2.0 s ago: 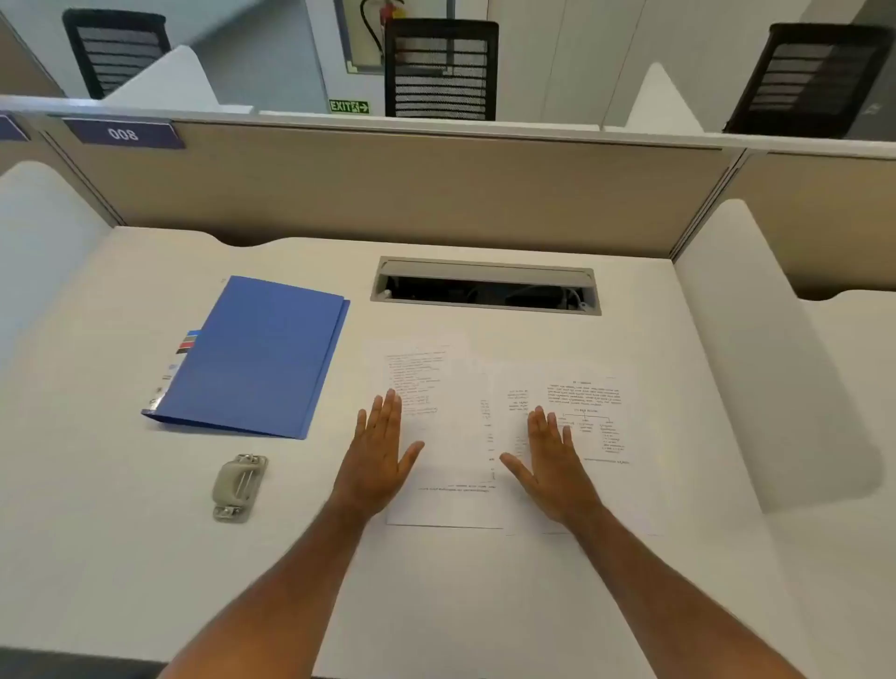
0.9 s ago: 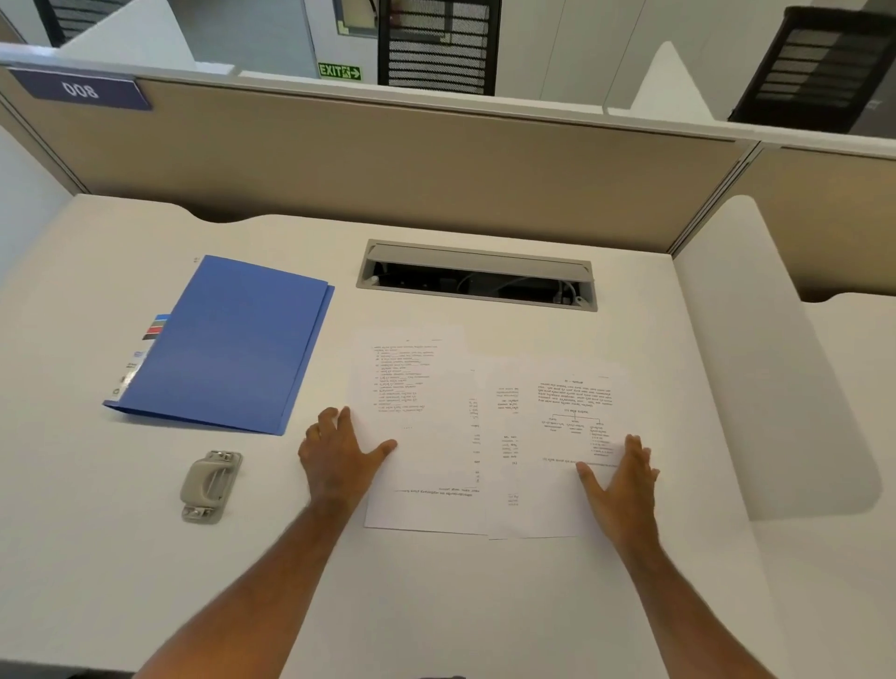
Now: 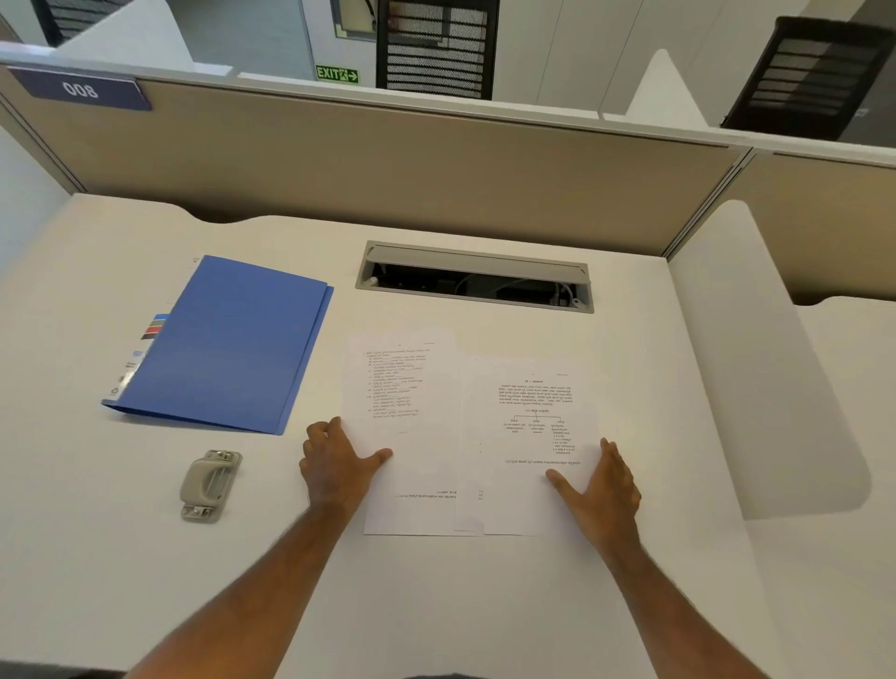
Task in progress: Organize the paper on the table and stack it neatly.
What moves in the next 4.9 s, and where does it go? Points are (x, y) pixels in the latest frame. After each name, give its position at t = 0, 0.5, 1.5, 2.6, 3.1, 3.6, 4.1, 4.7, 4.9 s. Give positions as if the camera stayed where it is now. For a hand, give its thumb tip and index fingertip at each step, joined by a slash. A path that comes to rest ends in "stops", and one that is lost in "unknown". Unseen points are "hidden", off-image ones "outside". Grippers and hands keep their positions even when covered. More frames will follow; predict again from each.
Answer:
stack of printed white paper: (473, 437) (477, 443) (469, 439) (466, 440) (458, 433) (462, 346) (464, 382) (468, 388) (468, 406)
left hand: (393, 449)/(340, 425) (425, 460)/(380, 430) (454, 424)/(410, 412) (435, 430)/(427, 410) (411, 429)/(410, 411) (408, 371)/(409, 347) (414, 387)/(413, 358) (425, 391)/(421, 361) (431, 400)/(428, 369)
right hand: (551, 470)/(609, 442) (520, 474)/(574, 442) (477, 469)/(529, 430) (496, 464)/(530, 434) (509, 413)/(510, 404) (510, 363)/(520, 347) (500, 381)/(509, 360) (506, 388)/(522, 364) (499, 408)/(514, 384)

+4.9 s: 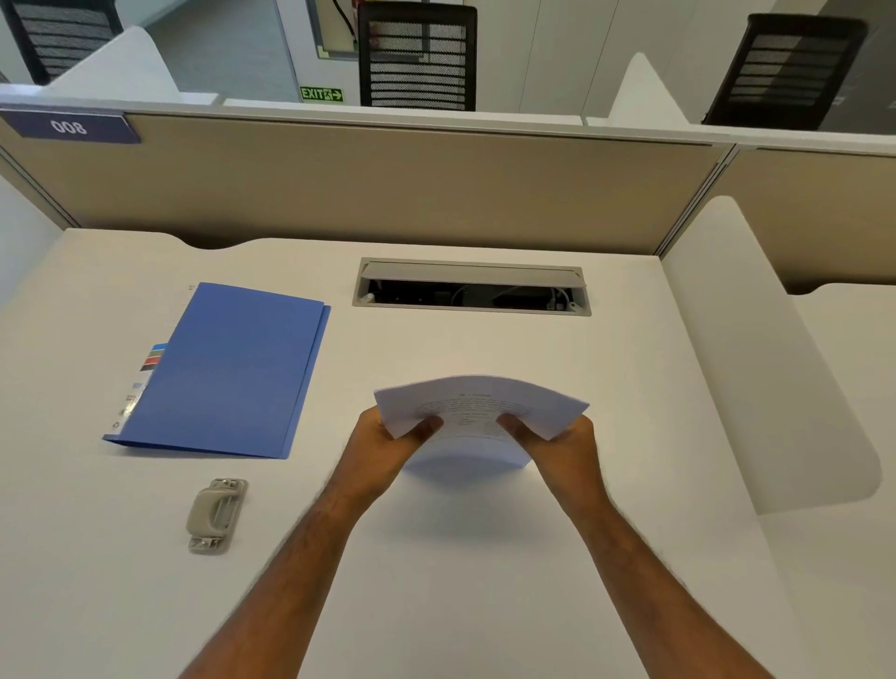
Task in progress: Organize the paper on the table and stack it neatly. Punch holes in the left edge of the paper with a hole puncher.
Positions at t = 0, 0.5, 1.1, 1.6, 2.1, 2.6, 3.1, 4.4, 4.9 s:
stack of printed white paper: (473, 420) (473, 416) (475, 437) (476, 435) (465, 438) (471, 460) (474, 480) (474, 462) (459, 438)
grey metal hole punch: (216, 515) (216, 515) (216, 515) (216, 515) (216, 515) (216, 515) (216, 509) (364, 455) (378, 430)
left hand: (435, 415)/(431, 384) (435, 422)/(428, 386) (439, 438)/(433, 407) (436, 443)/(433, 417) (433, 439)/(424, 420) (374, 444)/(371, 439) (217, 500)/(198, 499) (365, 440)/(359, 449) (378, 415)/(370, 424)
right hand: (504, 419)/(517, 395) (503, 422)/(519, 393) (502, 440)/(510, 415) (503, 447)/(511, 421) (509, 446)/(509, 436) (511, 464)/(512, 452) (512, 482)/(512, 472) (511, 464)/(511, 455) (495, 441)/(496, 429)

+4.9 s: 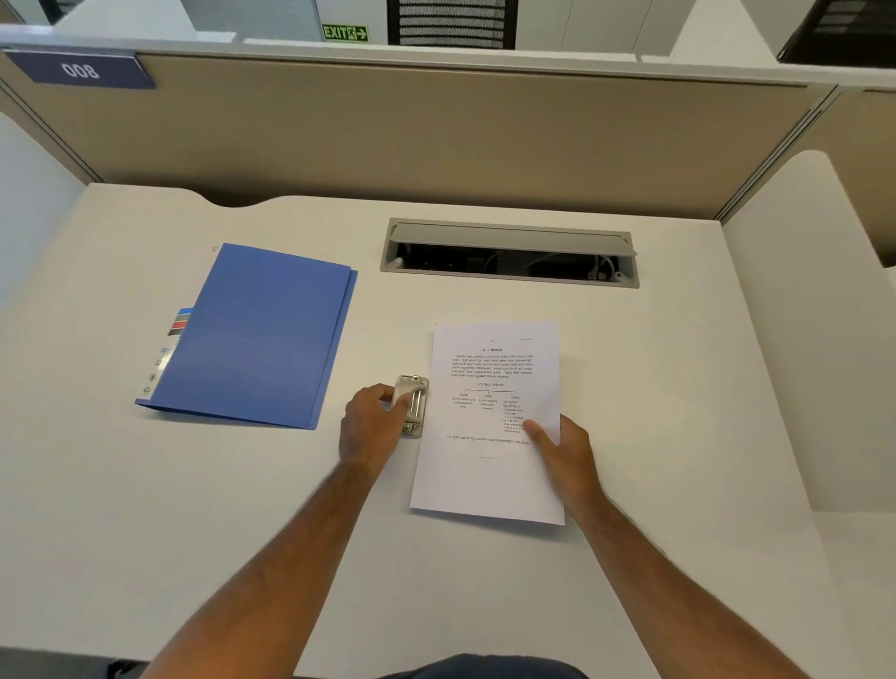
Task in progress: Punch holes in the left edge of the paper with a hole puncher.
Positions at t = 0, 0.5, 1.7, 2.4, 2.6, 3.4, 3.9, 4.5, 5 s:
stack of printed white paper: (491, 417) (488, 414) (483, 412) (484, 417) (477, 416) (480, 422) (501, 413) (516, 416) (500, 415)
right hand: (530, 422)/(531, 409) (525, 417)/(525, 405) (521, 411)/(519, 403) (524, 417)/(523, 407) (518, 421)/(516, 411) (520, 427)/(522, 410) (538, 420)/(538, 407) (554, 420)/(554, 408) (539, 423)/(538, 410)

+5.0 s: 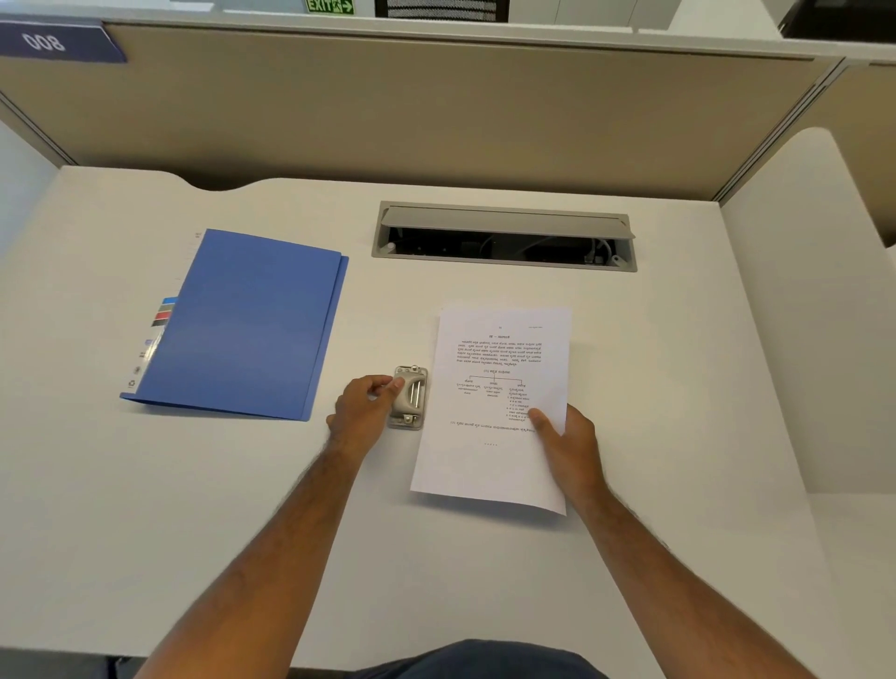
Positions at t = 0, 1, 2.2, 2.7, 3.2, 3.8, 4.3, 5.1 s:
stack of printed white paper: (497, 403) (471, 403) (471, 410) (471, 410) (470, 412) (471, 411) (501, 423) (521, 453)
grey metal hole punch: (407, 396) (405, 394) (409, 391) (411, 388) (410, 386) (410, 390) (410, 393) (316, 473)
left hand: (399, 375)/(393, 383) (399, 375)/(392, 384) (397, 333)/(398, 345) (389, 342)/(398, 342) (386, 347)/(399, 344) (401, 331)/(402, 347) (418, 381)/(400, 363) (317, 451)/(322, 440)
right hand: (537, 411)/(535, 397) (511, 407)/(510, 394) (510, 412)/(510, 398) (509, 412)/(510, 400) (510, 413)/(509, 403) (510, 413)/(508, 401) (542, 428)/(541, 413) (560, 456)/(564, 437)

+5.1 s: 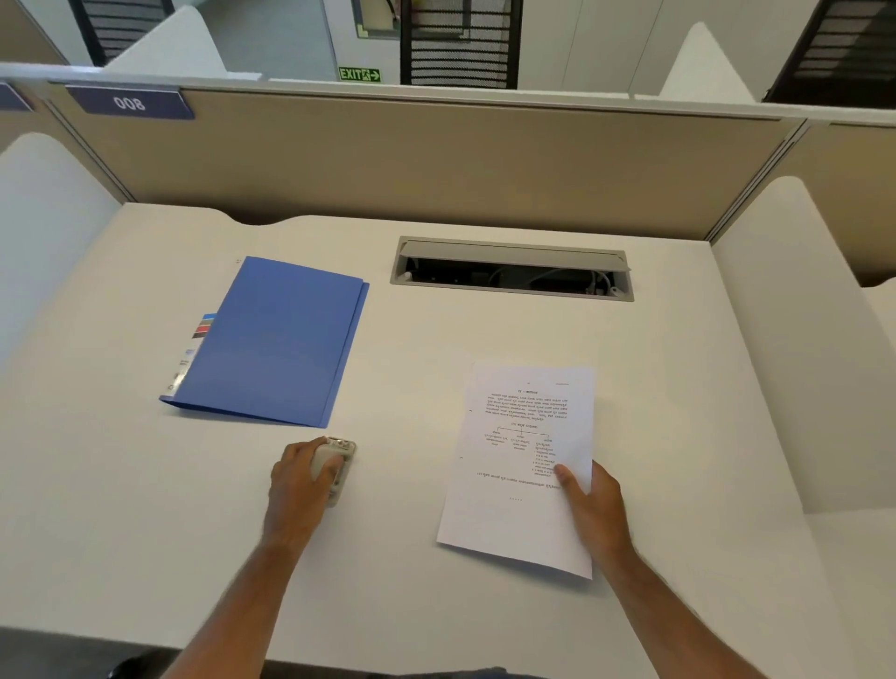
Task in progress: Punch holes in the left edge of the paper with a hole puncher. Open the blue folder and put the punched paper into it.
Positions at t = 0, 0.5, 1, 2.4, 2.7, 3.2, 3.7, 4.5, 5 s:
stack of printed white paper: (524, 463) (523, 462) (524, 465) (558, 430) (563, 414) (563, 407) (603, 382) (515, 433) (506, 423)
grey metal hole punch: (333, 468) (275, 488) (270, 497) stops
blue ring folder: (273, 343) (273, 343) (271, 341) (426, 391) (448, 403) (450, 402) (447, 398) (405, 405) (403, 404)
left hand: (333, 455)/(338, 445) (276, 480)/(256, 464) (326, 394)/(311, 366) (481, 491)/(479, 430) (508, 473)/(509, 453) (436, 489)/(427, 430) (389, 462)/(379, 420) (316, 450)/(339, 437) (304, 464)/(338, 469)
right hand: (560, 466)/(565, 449) (560, 466)/(565, 448) (562, 465)/(569, 447) (600, 439)/(599, 427) (602, 426)/(602, 414) (601, 420)/(599, 413) (634, 408)/(635, 401) (556, 437)/(555, 425) (542, 426)/(543, 417)

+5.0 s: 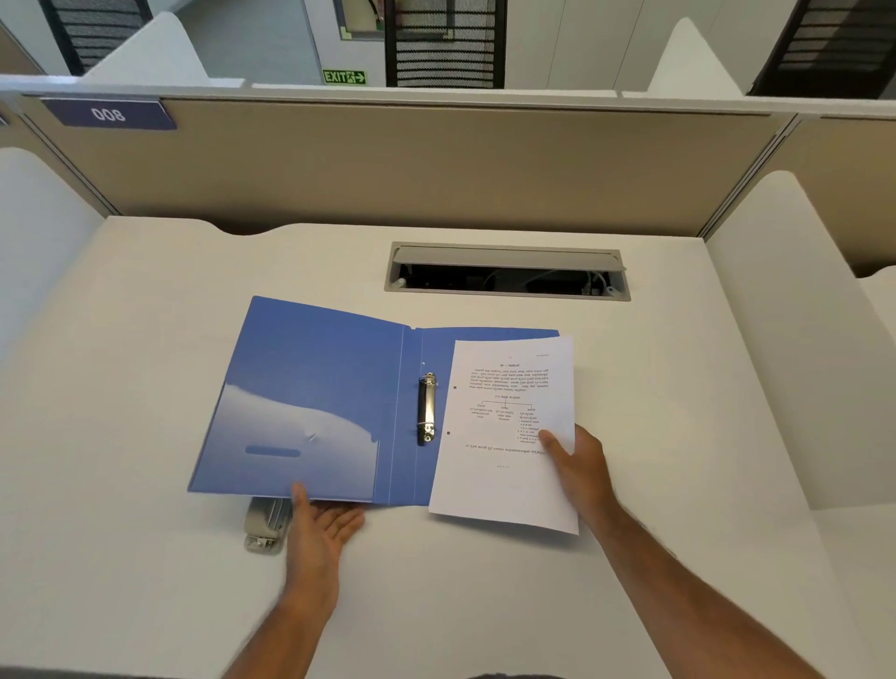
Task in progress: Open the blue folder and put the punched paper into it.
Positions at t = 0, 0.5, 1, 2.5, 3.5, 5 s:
stack of printed white paper: (508, 430) (508, 440) (520, 451) (531, 444) (517, 409) (515, 423)
left hand: (304, 482)/(338, 484) (400, 432)/(403, 428) (445, 436)/(443, 431) (449, 430)/(451, 433) (430, 403)/(432, 386) (451, 436)/(451, 398)
right hand: (545, 432)/(545, 422) (546, 442)/(546, 436) (557, 453)/(557, 449) (569, 447)/(570, 437) (559, 408)/(558, 401) (557, 417)/(558, 414)

